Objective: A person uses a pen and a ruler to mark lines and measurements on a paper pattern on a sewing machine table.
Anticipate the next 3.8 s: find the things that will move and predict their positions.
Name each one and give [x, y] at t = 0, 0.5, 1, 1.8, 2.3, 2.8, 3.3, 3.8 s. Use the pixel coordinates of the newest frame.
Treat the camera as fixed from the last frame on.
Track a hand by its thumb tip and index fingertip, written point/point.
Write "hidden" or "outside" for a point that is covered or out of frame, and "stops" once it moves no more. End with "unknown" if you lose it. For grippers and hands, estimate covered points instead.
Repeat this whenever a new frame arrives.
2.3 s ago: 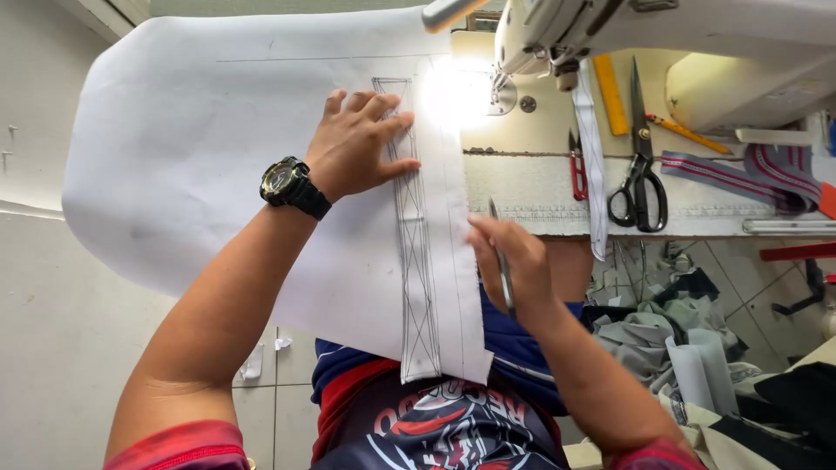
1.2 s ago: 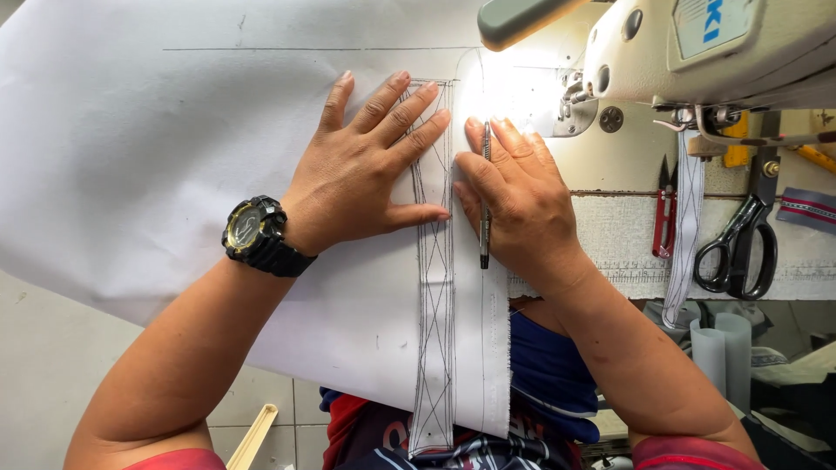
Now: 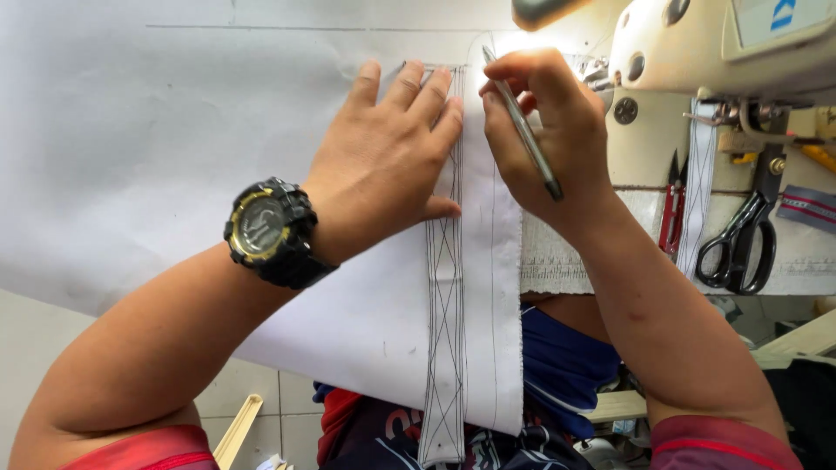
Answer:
silver pen with black end: [522, 124] [487, 42] [483, 67] [460, 88] [549, 113] [485, 90] [482, 86] [402, 64]
narrow white template strip with crossed lines: [445, 272] [445, 268] [441, 287] [428, 304] [428, 310] [427, 311] [429, 311] [423, 308]
left hand: [455, 213]/[455, 99] [451, 228]/[452, 94] [437, 261]/[439, 141] [432, 274]/[425, 148] [432, 273]/[430, 154] [431, 272]/[426, 150] [430, 270]/[424, 152] [422, 220]/[425, 164]
right hand: [492, 95]/[493, 79] [463, 46]/[459, 41] [436, 80]/[427, 75] [422, 105]/[413, 109] [488, 120]/[484, 112] [441, 105]/[443, 106] [429, 106]/[434, 108] [382, 109]/[388, 113]

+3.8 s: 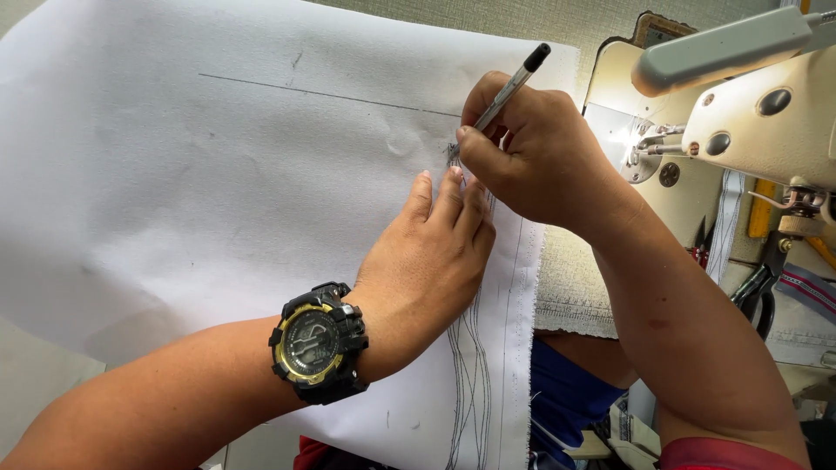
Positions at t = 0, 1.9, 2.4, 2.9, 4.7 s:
silver pen with black end: [502, 99] [499, 223] [503, 210] [589, 243] [504, 270]
narrow white template strip with crossed lines: [466, 337] hidden hidden [467, 268] [476, 239]
right hand: [470, 137]/[475, 142] [483, 216]/[475, 205] [482, 201]/[478, 209] [567, 236]/[561, 217] [489, 273]/[481, 255]

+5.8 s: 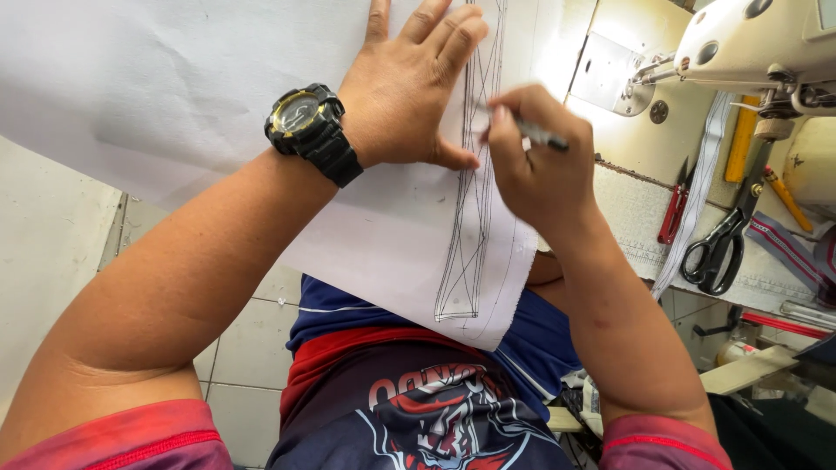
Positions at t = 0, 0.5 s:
silver pen with black end: [525, 128] [562, 134]
left hand: [476, 169]/[478, 27] [475, 170]/[485, 44]
right hand: [505, 111]/[488, 111] [550, 124]/[542, 103]

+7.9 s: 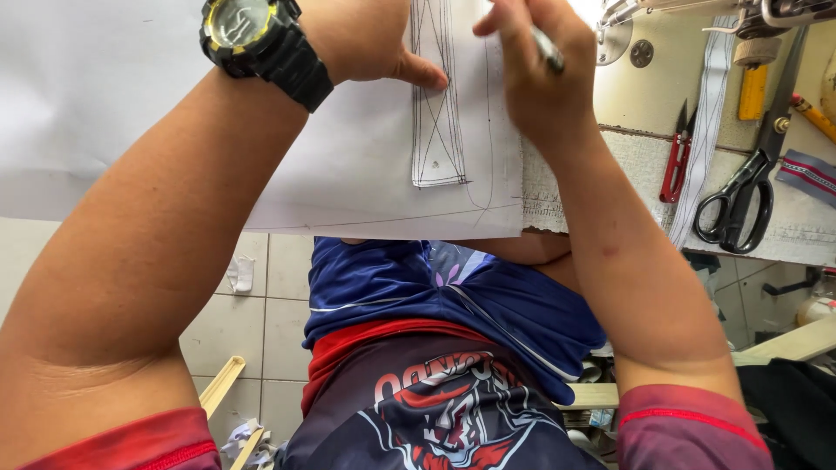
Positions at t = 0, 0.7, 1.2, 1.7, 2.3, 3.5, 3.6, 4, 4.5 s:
silver pen with black end: [536, 37] [508, 118] [490, 173] [463, 214] [505, 189] [492, 189] stops
narrow white template strip with crossed lines: [434, 33] [432, 40] [438, 46] [438, 87] [448, 88] [439, 92] stops
left hand: [443, 90]/[395, 13] [442, 108]/[391, 53] [449, 112]/[395, 60] unknown

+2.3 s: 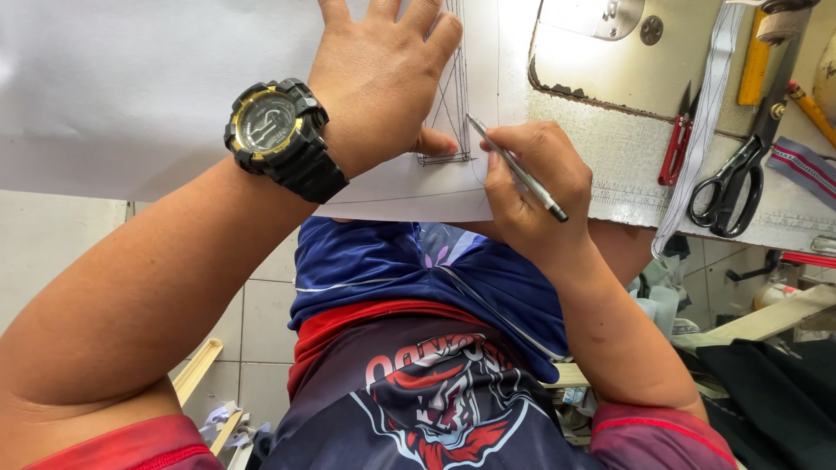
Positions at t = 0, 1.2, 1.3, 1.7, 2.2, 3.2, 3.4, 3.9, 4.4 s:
silver pen with black end: [516, 167] [501, 167] [501, 168] [501, 169] [502, 169] [475, 114] [469, 97] [483, 161] [476, 168]
narrow white template strip with crossed lines: [455, 59] [445, 63] [445, 61] [444, 61] [446, 59] [447, 52] [438, 49] [444, 54] [449, 55]
left hand: [451, 152]/[440, 32] [451, 159]/[441, 20] [445, 159]/[444, 17] [428, 168]/[442, 16] [425, 166]/[443, 16] [426, 162]/[443, 12] [426, 161]/[442, 12] [430, 164]/[445, 9] [448, 109]/[439, 20]
right hand: [497, 153]/[489, 146] [475, 164]/[469, 164] [472, 165]/[469, 165] [475, 166]/[469, 163] [483, 167]/[479, 166] [463, 111]/[449, 81] [454, 89]/[439, 62] [457, 146]/[442, 139] [465, 157]/[448, 145]

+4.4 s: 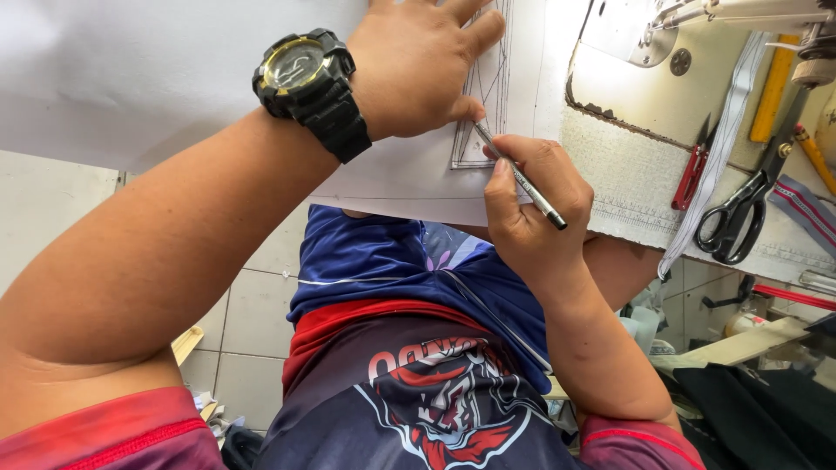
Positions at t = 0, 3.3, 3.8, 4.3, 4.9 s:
silver pen with black end: [519, 175] outside [540, 90] [520, 84] [515, 221]
narrow white template strip with crossed lines: [491, 63] [489, 11] [490, 25] stops
left hand: [483, 115]/[486, 28] [487, 87]/outside [481, 115]/outside [473, 162]/[486, 6] [477, 179]/[492, 1]
right hand: [508, 163]/[493, 150] outside/[511, 8] [526, 71]/[515, 74] [505, 69]/[495, 71] [502, 195]/[496, 147]

